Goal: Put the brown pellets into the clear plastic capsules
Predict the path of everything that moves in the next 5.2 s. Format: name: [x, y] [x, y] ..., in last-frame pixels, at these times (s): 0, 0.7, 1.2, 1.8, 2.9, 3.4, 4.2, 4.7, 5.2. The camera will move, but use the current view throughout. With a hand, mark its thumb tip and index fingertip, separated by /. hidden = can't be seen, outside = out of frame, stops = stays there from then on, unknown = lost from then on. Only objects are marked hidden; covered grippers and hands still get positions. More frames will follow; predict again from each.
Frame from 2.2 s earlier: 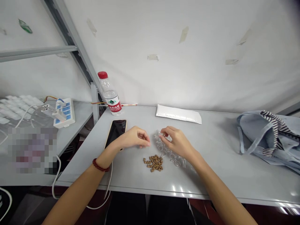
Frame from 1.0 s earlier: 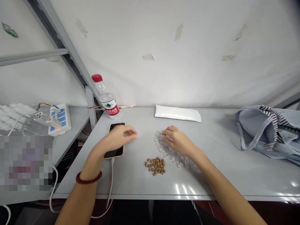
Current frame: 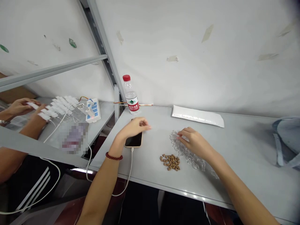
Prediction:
clear plastic capsule: hidden hidden hidden [172, 136] [171, 137] [165, 130] [170, 131] [169, 135] [164, 135]
brown pellet: hidden [164, 156] [165, 153] [169, 136] hidden hidden hidden hidden hidden
left hand: [152, 127]/[147, 128] [164, 161]/[163, 156] [164, 152]/[163, 155] [171, 136]/[168, 137] [174, 138]/[170, 144] [167, 129]/[162, 134] [170, 132]/[166, 138] [173, 135]/[169, 141] [166, 136]/[160, 142]
right hand: [179, 136]/[176, 137] [177, 140]/[174, 139] [179, 137]/[174, 138] [174, 139]/[175, 137] [173, 141]/[171, 134] unknown

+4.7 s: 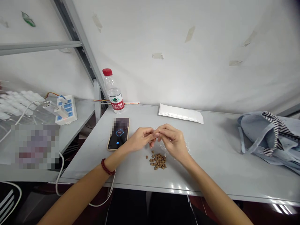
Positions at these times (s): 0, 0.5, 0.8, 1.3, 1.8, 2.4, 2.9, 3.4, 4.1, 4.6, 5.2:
clear plastic capsule: [156, 134] [151, 134] [150, 134] [144, 134] hidden hidden hidden hidden hidden hidden hidden
clear plastic capsule: hidden hidden hidden hidden [159, 137] [158, 141] [147, 132] hidden hidden hidden hidden
brown pellet: [147, 157] [147, 157] [147, 157] [147, 157] [147, 157] [147, 157] [147, 157] [147, 157] [149, 158] [156, 135] [158, 136]
left hand: [159, 134]/[156, 141] [153, 136]/[147, 141] [152, 140]/[146, 142] [154, 151]/[152, 153] [158, 139]/[154, 139] [159, 144]/[156, 146] [150, 133]/[144, 136] [152, 136]/[147, 137] [149, 158]/[147, 159] [156, 134]/[155, 134] [160, 142]/[159, 134]
right hand: [159, 132]/[154, 134] [160, 134]/[158, 135] [163, 140]/[161, 140] [163, 138]/[161, 139] [163, 137]/[158, 138] [161, 141]/[157, 149] [161, 137]/[154, 134] [160, 138]/[155, 139] [163, 131]/[161, 129] [158, 140]/[159, 137] [159, 137]/[162, 135]

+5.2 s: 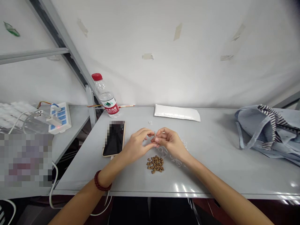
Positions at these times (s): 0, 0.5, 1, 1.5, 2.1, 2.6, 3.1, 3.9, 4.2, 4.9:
clear plastic capsule: [154, 138] [151, 138] [145, 137] hidden hidden hidden hidden hidden hidden hidden
clear plastic capsule: hidden hidden hidden hidden hidden [155, 147] [157, 145] [149, 143] [147, 144] hidden
brown pellet: hidden hidden hidden hidden hidden [147, 161] [147, 161] [147, 161] [147, 160] [152, 144]
left hand: [156, 144]/[155, 136] [153, 141]/[151, 138] [148, 144]/[150, 133] [148, 159]/[152, 158] [149, 160]/[149, 163] [155, 146]/[155, 148] [160, 149]/[158, 148] [149, 147]/[148, 141] [146, 160]/[145, 158] [152, 144]/[152, 146]
right hand: [154, 139]/[157, 137] [153, 138]/[155, 136] [155, 126]/[148, 127] [164, 127]/[162, 128] [156, 145]/[151, 141] [155, 146]/[156, 149] [160, 144]/[152, 136] [159, 136]/[153, 135] stops

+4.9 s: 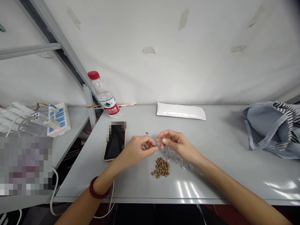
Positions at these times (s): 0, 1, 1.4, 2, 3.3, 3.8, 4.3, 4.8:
clear plastic capsule: [160, 144] [157, 146] [153, 146] hidden hidden hidden hidden hidden
left hand: [156, 147]/[156, 150] [162, 152]/[159, 144] [156, 147]/[155, 144] [153, 151]/[154, 154] [159, 149]/[159, 151] [165, 155]/[166, 144] [163, 154]/[164, 148] [153, 144]/[153, 146]
right hand: [162, 139]/[158, 139] [159, 144]/[157, 141] [163, 145]/[159, 142] [161, 153]/[160, 153] [164, 147]/[157, 151] [162, 146]/[158, 148] [161, 147]/[158, 150] [171, 129]/[167, 126]

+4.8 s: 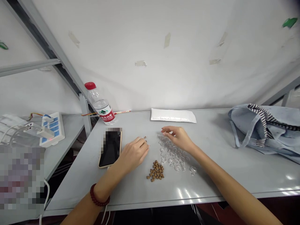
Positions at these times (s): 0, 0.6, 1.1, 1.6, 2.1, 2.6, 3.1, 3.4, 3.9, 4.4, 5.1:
left hand: [148, 147]/[147, 150] [156, 162]/[160, 162] [155, 164]/[156, 166] [154, 149]/[153, 149] [159, 157]/[155, 152] [159, 155]/[157, 148] [155, 151]/[152, 146] [153, 151]/[152, 140] [151, 162]/[157, 163] [154, 152]/[154, 152] [155, 150]/[155, 150]
right hand: [164, 132]/[160, 130] [163, 138]/[159, 136] [162, 137]/[159, 137] [158, 146]/[151, 149] [158, 146]/[153, 143] [156, 143]/[154, 132] [161, 142]/[155, 141] [164, 145]/[158, 146] [165, 150]/[159, 154] [160, 146]/[159, 145] [156, 144]/[157, 142]

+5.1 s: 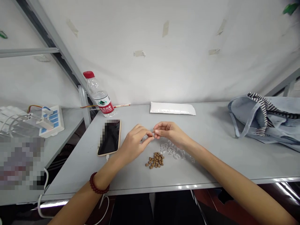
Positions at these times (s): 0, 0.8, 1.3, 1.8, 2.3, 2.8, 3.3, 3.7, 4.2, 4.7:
clear plastic capsule: hidden hidden hidden hidden hidden [156, 133] [156, 132] [154, 133] [155, 139] [148, 142]
brown pellet: hidden hidden hidden hidden hidden [154, 141] [153, 134] [154, 134] [155, 139] [148, 143]
left hand: [153, 137]/[154, 137] [156, 141]/[157, 135] [153, 138]/[153, 132] [153, 139]/[157, 133] [154, 152]/[158, 151] [153, 142]/[157, 142] [152, 134]/[154, 134] [154, 137]/[156, 132] [154, 139]/[154, 138] [148, 140]/[147, 140]
right hand: [155, 131]/[155, 130] [153, 135]/[151, 136] [165, 126]/[164, 126] [164, 129]/[157, 127] [164, 127]/[158, 128] [159, 132]/[153, 133] [156, 133]/[153, 132] [158, 133]/[153, 130] [157, 135]/[151, 126] [164, 131]/[156, 130]

